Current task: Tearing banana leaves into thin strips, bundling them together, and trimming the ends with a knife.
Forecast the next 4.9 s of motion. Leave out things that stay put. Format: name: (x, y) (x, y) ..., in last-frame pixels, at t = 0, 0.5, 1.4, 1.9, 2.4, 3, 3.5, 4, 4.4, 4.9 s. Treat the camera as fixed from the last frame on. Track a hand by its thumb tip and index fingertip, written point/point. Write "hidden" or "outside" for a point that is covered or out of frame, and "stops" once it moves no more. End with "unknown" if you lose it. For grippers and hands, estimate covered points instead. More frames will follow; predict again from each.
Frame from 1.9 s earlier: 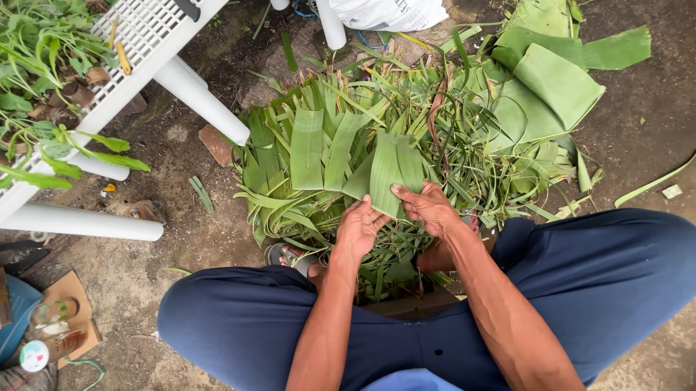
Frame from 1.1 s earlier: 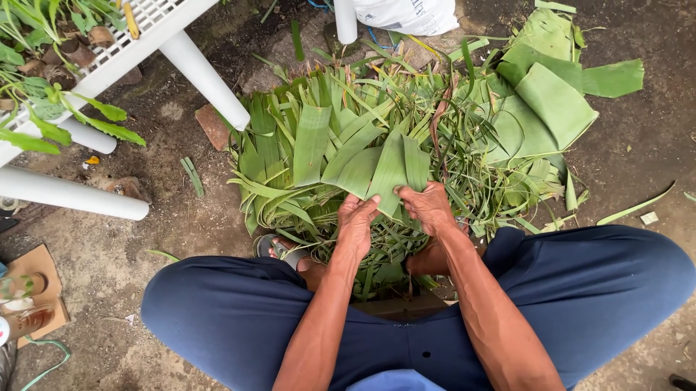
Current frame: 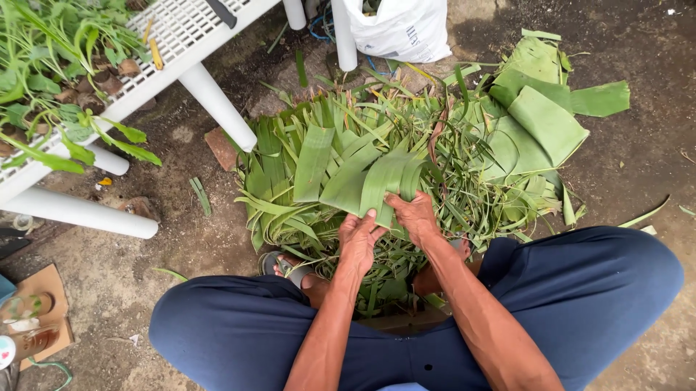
bundle of thin banana leaf strips: (412, 179) (464, 150) (408, 185) (407, 186) (404, 188) (401, 186) (523, 114) (399, 184) (448, 180) (408, 189)
left hand: (375, 213)/(370, 203) (359, 216)/(361, 209) (356, 206)/(362, 209) (375, 207)/(372, 205) (371, 209)/(369, 207) (375, 209)/(371, 207) (362, 214)/(363, 213) (367, 208)/(364, 214) (372, 210)/(371, 216) (382, 211)/(381, 221)
right hand: (386, 198)/(389, 196) (439, 151)/(452, 153) (383, 201)/(389, 201) (394, 204)/(392, 201) (380, 207)/(385, 206) (380, 206)/(381, 207) (534, 94)/(515, 107) (375, 198)/(392, 203) (429, 179)/(437, 182) (386, 208)/(393, 212)

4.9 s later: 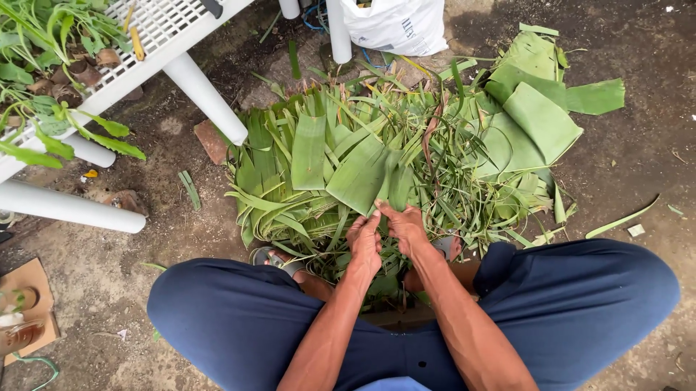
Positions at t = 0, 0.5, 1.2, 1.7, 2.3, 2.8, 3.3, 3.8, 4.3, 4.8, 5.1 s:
wide banana leaf section: (361, 176) (362, 181) (363, 176) (377, 183) (378, 187) (378, 187) (377, 186) (371, 187) (354, 183) (364, 185) (365, 184)
bundle of thin banana leaf strips: (402, 189) (449, 174) (404, 188) (412, 181) (416, 176) (415, 176) (416, 176) (444, 144) (419, 186) (404, 189) (417, 187)
left hand: (376, 211)/(376, 220) (365, 210)/(370, 220) (372, 202)/(366, 195) (376, 208)/(375, 208) (377, 209)/(372, 204) (379, 209)/(374, 202) (377, 212)/(371, 206) (364, 215)/(364, 209) (356, 212)/(355, 205) (357, 213)/(361, 215) (360, 211)/(363, 212)
right hand: (381, 207)/(388, 212) (425, 175)/(436, 180) (381, 208)/(387, 205) (391, 201)/(396, 205) (396, 202)/(401, 200) (394, 201)/(399, 201) (396, 202)/(399, 203) (420, 154)/(424, 157) (402, 188)/(396, 206) (382, 208)/(389, 212) (395, 196)/(400, 200)

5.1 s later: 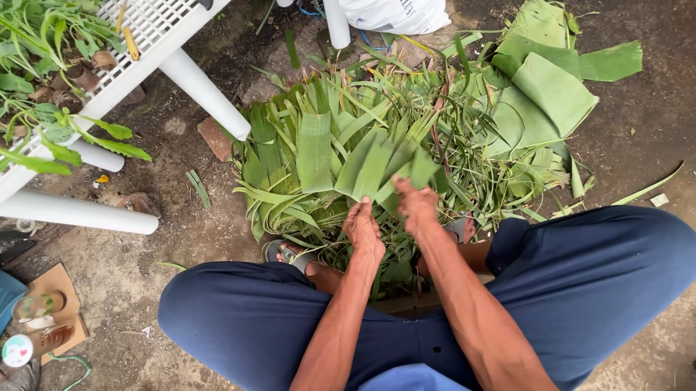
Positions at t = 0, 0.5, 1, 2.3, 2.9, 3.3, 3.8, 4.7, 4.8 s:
wide banana leaf section: (365, 169) (373, 165) (376, 166) (378, 168) (367, 167) (370, 168) (370, 166) (390, 165) (390, 170)
bundle of thin banana leaf strips: (420, 169) (420, 167) (411, 162) (412, 163) (416, 157) (422, 166) (415, 168) (433, 163) (431, 163)
left hand: (362, 198)/(365, 198) (377, 197)/(376, 197) (378, 197)/(375, 197) (378, 195)/(375, 192) (372, 193)/(370, 195) (376, 192)/(370, 204) (379, 197)/(374, 202) (369, 195)/(369, 196) (371, 195)/(370, 195)
right hand: (397, 180)/(403, 183) (402, 179)/(397, 176) (385, 191)/(389, 184) (388, 179)/(392, 178) (395, 179)/(408, 186) (390, 181)/(405, 185) (402, 185)/(408, 183) (420, 175)/(418, 171) (415, 183)/(414, 176)

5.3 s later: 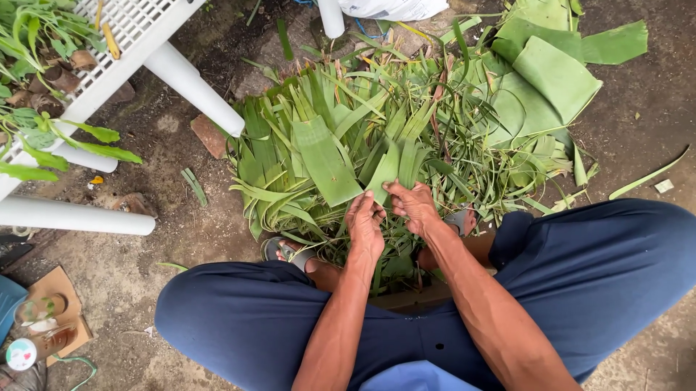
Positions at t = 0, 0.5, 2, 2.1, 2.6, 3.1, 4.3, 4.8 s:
wide banana leaf section: (383, 174) (380, 163) (356, 173) (359, 174) (360, 185) (358, 176) hidden hidden
bundle of thin banana leaf strips: (411, 163) (407, 161) (468, 120) (414, 154) (399, 166) (426, 150) (411, 146) (421, 147)
left hand: (369, 191)/(369, 192) (375, 194)/(371, 196) (360, 199)/(358, 201) (362, 199)/(361, 201) (356, 203)/(353, 206) (358, 207)/(353, 219) (333, 211)/(316, 204) unknown
right hand: (385, 186)/(396, 187) (383, 192)/(385, 186) (424, 146)/(426, 160) (392, 176)/(395, 189) (370, 197)/(382, 203) (398, 164)/(408, 168) (397, 163)/(395, 162) (392, 173)/(397, 177)

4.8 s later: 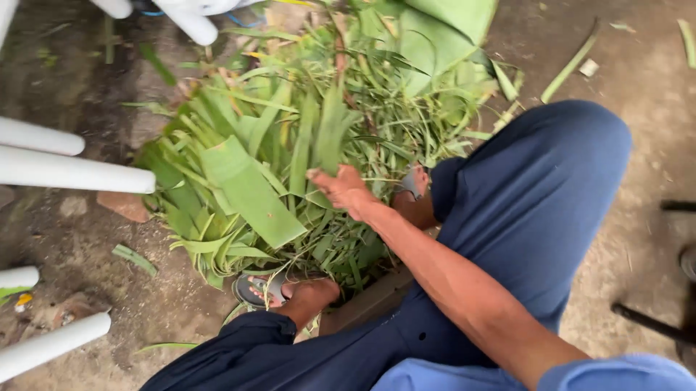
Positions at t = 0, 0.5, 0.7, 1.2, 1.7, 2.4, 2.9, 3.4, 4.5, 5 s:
bundle of thin banana leaf strips: (331, 136) (290, 153) (288, 143) (289, 162) (295, 150) (292, 155) (290, 154) (305, 151) (290, 172) (346, 130)
rectangular banana leaf piece: (252, 193) (247, 161) (235, 170) (236, 184) (258, 183) (257, 186) (254, 187) (260, 179) (250, 201) (234, 203)
right hand: (313, 177)/(323, 174) (277, 202)/(285, 191) (253, 201)/(259, 193) (270, 188)/(283, 199) (282, 198)/(297, 197) (287, 204)/(290, 204) (281, 205)/(283, 202) (276, 185)/(283, 185) (270, 191)/(285, 203) (330, 130)/(337, 135)

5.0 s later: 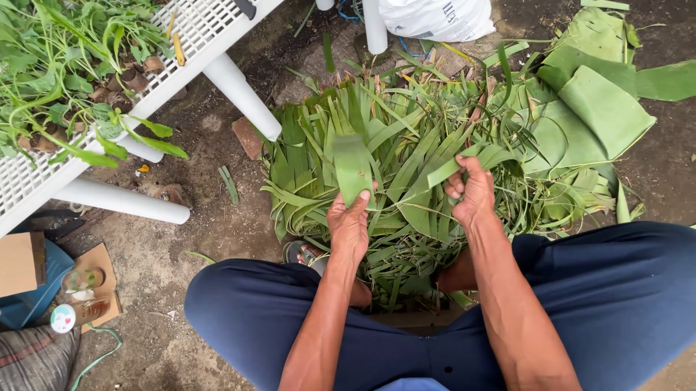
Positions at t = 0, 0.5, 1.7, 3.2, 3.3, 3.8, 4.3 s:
bundle of thin banana leaf strips: (473, 161) (467, 134) (430, 148) (421, 150) (422, 150) (426, 153) (490, 147)
rectangular banana leaf piece: (353, 171) (364, 177) (388, 170) (383, 175) (383, 174) (386, 171) (408, 173)
left hand: (367, 191)/(359, 179) (375, 194)/(369, 182) (381, 193)/(383, 188) (385, 196)/(383, 191) (385, 195)/(383, 190) (387, 201)/(388, 198) (388, 207)/(386, 204)
right hand: (460, 154)/(462, 161) (421, 160)/(432, 160) (396, 180)/(408, 186) (392, 191)/(395, 182) (393, 192)/(395, 182) (386, 185)/(395, 178) (463, 142)/(467, 143)

